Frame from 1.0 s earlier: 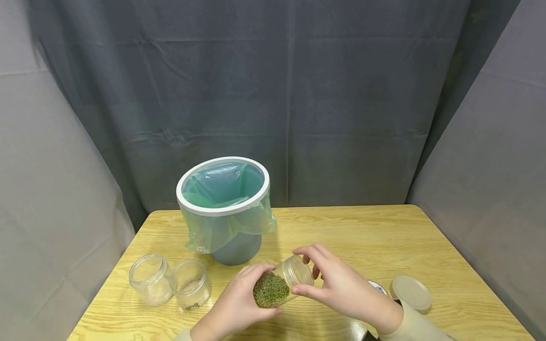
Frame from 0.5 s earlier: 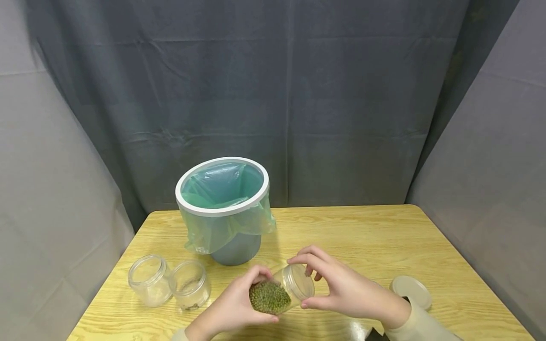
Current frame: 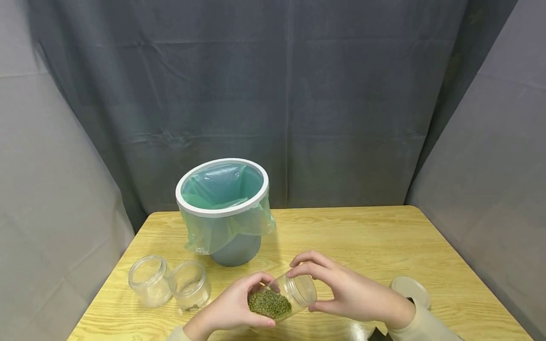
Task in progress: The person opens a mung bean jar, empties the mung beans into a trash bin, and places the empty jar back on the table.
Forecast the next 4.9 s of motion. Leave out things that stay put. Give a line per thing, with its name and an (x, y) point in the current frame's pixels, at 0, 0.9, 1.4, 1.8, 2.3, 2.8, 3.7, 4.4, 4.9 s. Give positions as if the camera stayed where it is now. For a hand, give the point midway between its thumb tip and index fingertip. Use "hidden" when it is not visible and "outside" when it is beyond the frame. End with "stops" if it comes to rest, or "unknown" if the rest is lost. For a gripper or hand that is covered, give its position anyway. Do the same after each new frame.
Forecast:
clear plastic mung bean jar: (279, 298) (279, 288) (280, 302) (278, 300) (262, 279) (251, 274) (246, 271) (248, 272) (254, 277)
clear plastic jar lid: (301, 289) (303, 276) (304, 295) (309, 290) (329, 261) (353, 254) (362, 264) stops
left hand: (285, 299) (286, 292) (285, 303) (283, 303) (270, 284) (263, 277) (258, 272) (261, 275) (265, 278)
right hand: (305, 289) (299, 272) (305, 292) (310, 285) (327, 257) (349, 248) (357, 255) (360, 259) (362, 261)

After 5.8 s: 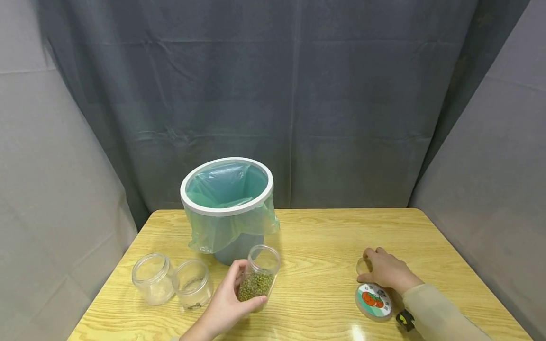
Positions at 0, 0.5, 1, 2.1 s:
clear plastic mung bean jar: (259, 274) (258, 274) (244, 260) (207, 210)
left hand: (270, 276) (269, 277) (255, 259) (216, 210)
right hand: (364, 265) (359, 255) (347, 247) (312, 201)

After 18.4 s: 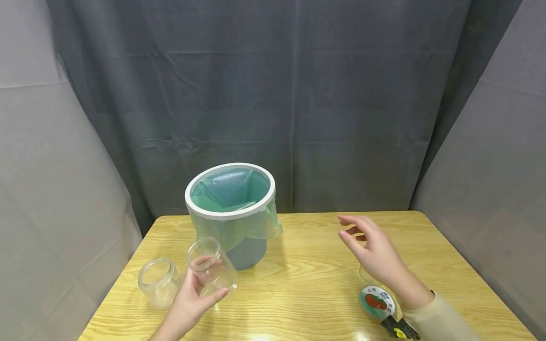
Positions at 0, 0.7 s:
clear plastic mung bean jar: (212, 267) (232, 288)
left hand: (229, 269) (248, 291)
right hand: (344, 223) (349, 239)

